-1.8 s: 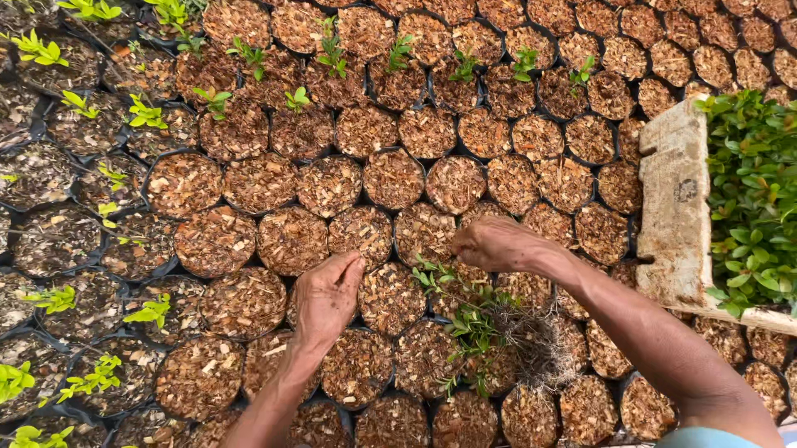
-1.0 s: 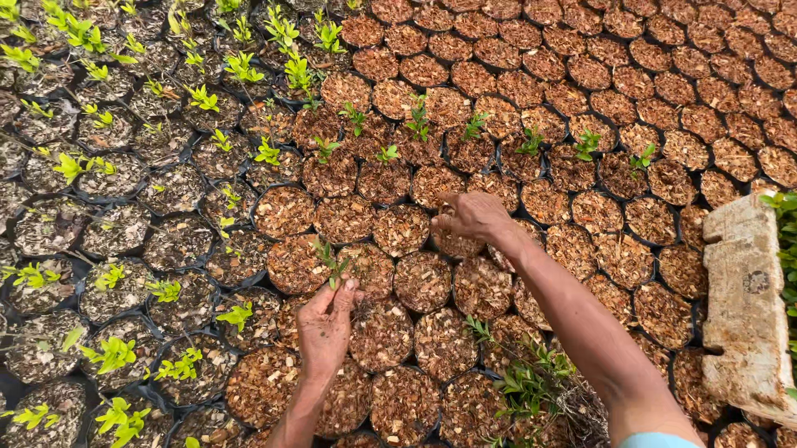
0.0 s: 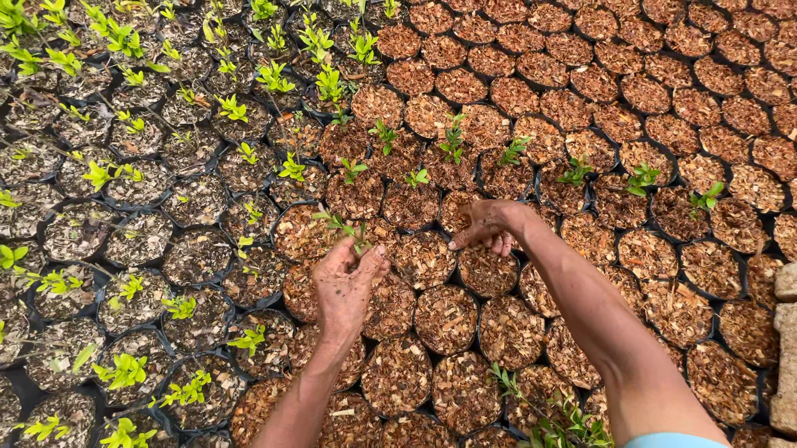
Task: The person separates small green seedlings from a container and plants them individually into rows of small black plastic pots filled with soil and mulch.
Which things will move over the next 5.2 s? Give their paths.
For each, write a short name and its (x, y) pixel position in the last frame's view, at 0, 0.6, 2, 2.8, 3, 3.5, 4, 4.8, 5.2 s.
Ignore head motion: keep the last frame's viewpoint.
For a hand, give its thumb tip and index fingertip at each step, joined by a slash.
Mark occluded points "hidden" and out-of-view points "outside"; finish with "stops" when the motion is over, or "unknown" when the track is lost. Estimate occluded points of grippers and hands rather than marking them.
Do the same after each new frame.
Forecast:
small green seedling: (349, 230) (416, 173) (466, 196) (475, 193) stops
small green seedling: hidden hidden hidden (506, 373) (509, 362) (410, 290) (394, 263) (475, 185) (497, 172)
left hand: (380, 252)/(370, 232) (437, 189)/(435, 181) (446, 225)/(451, 220) (441, 264)/(450, 242) (452, 334)/(459, 314) (423, 330)/(416, 304) (419, 293)/(402, 268) (498, 199)/(489, 187) (511, 186)/(506, 178)
right hand: (453, 250)/(467, 218) (451, 249)/(477, 243) (488, 203)/(493, 221) (510, 336)/(508, 317) (522, 393)/(512, 363) (521, 261)/(531, 243) (510, 253)/(521, 214) (511, 259)/(528, 255) (503, 258)/(528, 251)

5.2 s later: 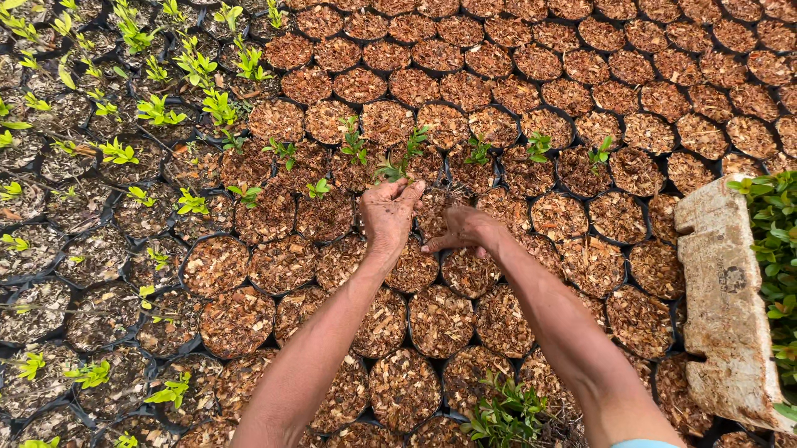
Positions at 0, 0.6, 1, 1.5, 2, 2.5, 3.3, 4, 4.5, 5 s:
small green seedling: (396, 172) (431, 192) (438, 198) (445, 205) stops
small green seedling: hidden hidden hidden hidden (542, 372) (260, 376) (80, 382) (76, 339) (100, 306) (191, 269)
left hand: (413, 183)/(408, 175) (428, 213)/(434, 213) (429, 223)/(427, 227) (410, 241)/(417, 225) (419, 394)/(422, 364) (276, 391)/(275, 372) (108, 372)/(72, 361) (107, 330)/(95, 328) (124, 304)/(115, 302) (178, 283)/(187, 281)
right hand: (433, 251)/(457, 238) (441, 253)/(453, 234) (453, 207)/(448, 207) (486, 256)/(487, 234) (551, 396)/(545, 372) (326, 347)/(321, 346) (220, 307)/(226, 270) (270, 281)/(266, 254) (231, 310)/(258, 272) (235, 311)/(255, 289)

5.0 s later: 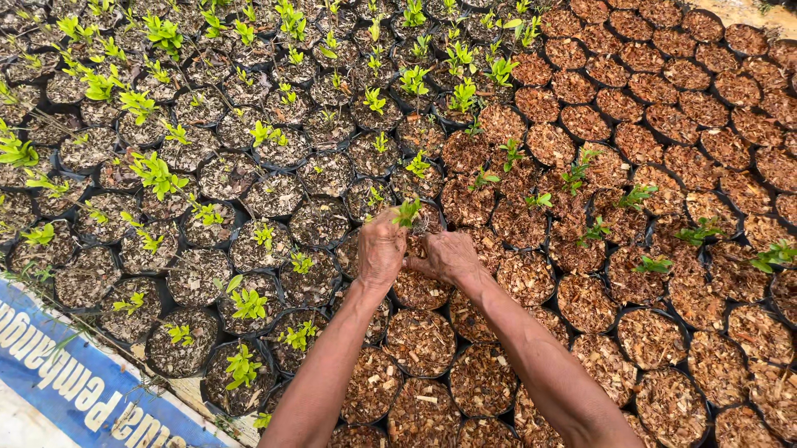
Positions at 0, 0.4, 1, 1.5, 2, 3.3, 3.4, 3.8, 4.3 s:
small green seedling: hidden hidden hidden hidden outside (361, 278) (361, 273) (363, 264) (405, 230)
bunch of bare-root seedlings: outside outside outside outside outside (520, 411) stops
left hand: (406, 222)/(413, 224) (408, 219)/(408, 233) (415, 220)/(419, 209) (438, 269)/(437, 249) outside/(568, 436) (396, 296)/(386, 279) (399, 286)/(387, 271) (398, 270)/(391, 264) (430, 240)/(426, 224)
right hand: (412, 265)/(432, 255) (413, 252)/(433, 237) (433, 233)/(426, 201) (550, 335)/(563, 338) outside (468, 278)/(477, 253) (468, 275)/(476, 250) (463, 278)/(474, 255) (456, 277)/(478, 266)

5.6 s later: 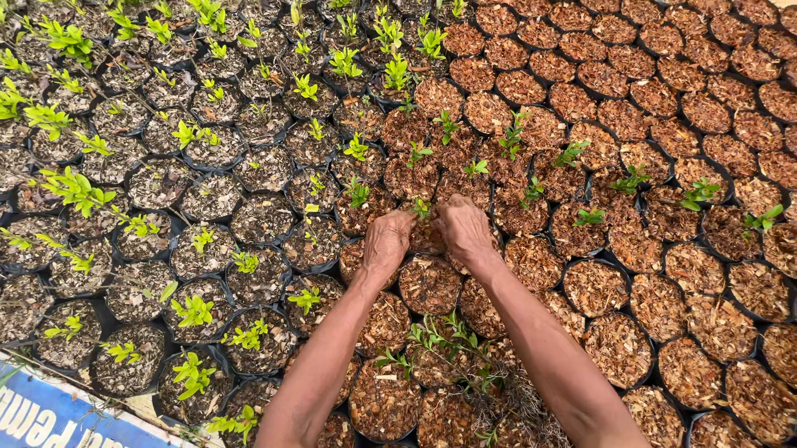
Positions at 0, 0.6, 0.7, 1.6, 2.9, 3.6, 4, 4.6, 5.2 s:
small green seedling: hidden (428, 331) (426, 327) (358, 279) (437, 213) (474, 224) (481, 219) (478, 233) (476, 232)
left hand: (411, 219)/(418, 215) (401, 281)/(412, 281) (416, 342)/(420, 348) (389, 294)/(389, 281) (448, 226)/(457, 221) (459, 239)/(453, 250) (459, 234)/(466, 235) (466, 235)/(472, 230) (482, 376)/(492, 353)
right hand: (434, 220)/(443, 219) (477, 276)/(469, 263) (501, 333)/(495, 317) (475, 266)/(479, 237) (460, 270)/(482, 267) (465, 268)/(482, 250) (486, 246)/(500, 243) (490, 251)/(483, 220) (521, 337)/(518, 298)

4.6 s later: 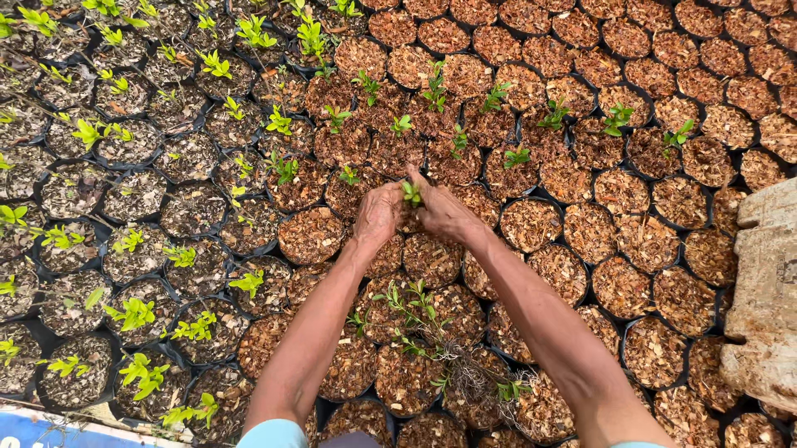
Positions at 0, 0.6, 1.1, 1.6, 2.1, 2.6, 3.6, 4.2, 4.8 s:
small green seedling: hidden (455, 268) (353, 315) (324, 296) (332, 249) (388, 209) (445, 242) (483, 179) (469, 199)
left hand: (400, 196)/(407, 191) (422, 326)/(429, 303) (364, 328)/(366, 309) (346, 314)/(343, 292) (365, 252)/(359, 239) (404, 215)/(413, 199) (446, 241)/(458, 235) (453, 200)/(460, 201) (451, 212)/(455, 210)
right hand: (426, 209)/(416, 179) (455, 284)/(451, 248) (504, 252)/(500, 241) (459, 233)/(468, 204) (467, 237)/(469, 211) (472, 247)/(472, 221) (465, 248)/(473, 225) (466, 244)/(476, 203) (467, 231)/(478, 221)

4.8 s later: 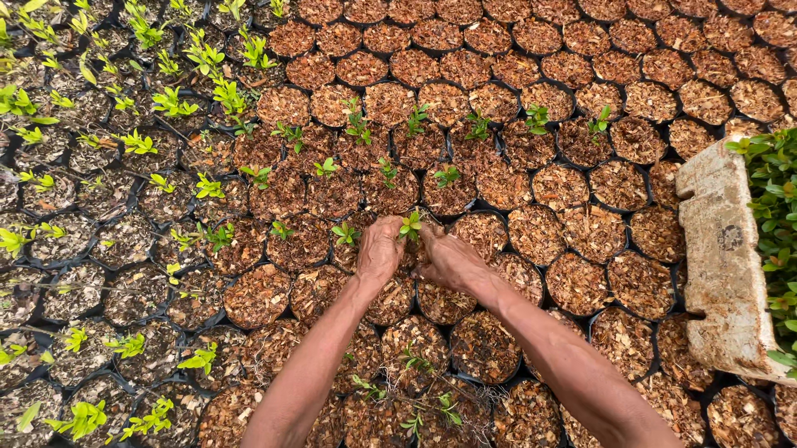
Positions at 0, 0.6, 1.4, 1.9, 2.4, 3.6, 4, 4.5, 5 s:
small green seedling: hidden hidden (414, 350) (387, 297) (366, 282) (363, 269) (402, 235) (427, 208) (472, 225)
left hand: (399, 241)/(403, 239) (398, 235)/(404, 238) (346, 333)/(356, 314) (399, 336)/(406, 321) (387, 316)/(394, 301) (373, 292)/(366, 273) (404, 261)/(395, 233) (443, 218)/(435, 206) (460, 239)/(465, 239)
right hand: (414, 259)/(426, 246) (430, 249)/(436, 225) (433, 357)/(428, 336) (430, 298)/(418, 267) (466, 269)/(476, 231) (467, 286)/(477, 244) (466, 276)/(482, 241) (464, 273)/(487, 263) (464, 270)/(485, 255)

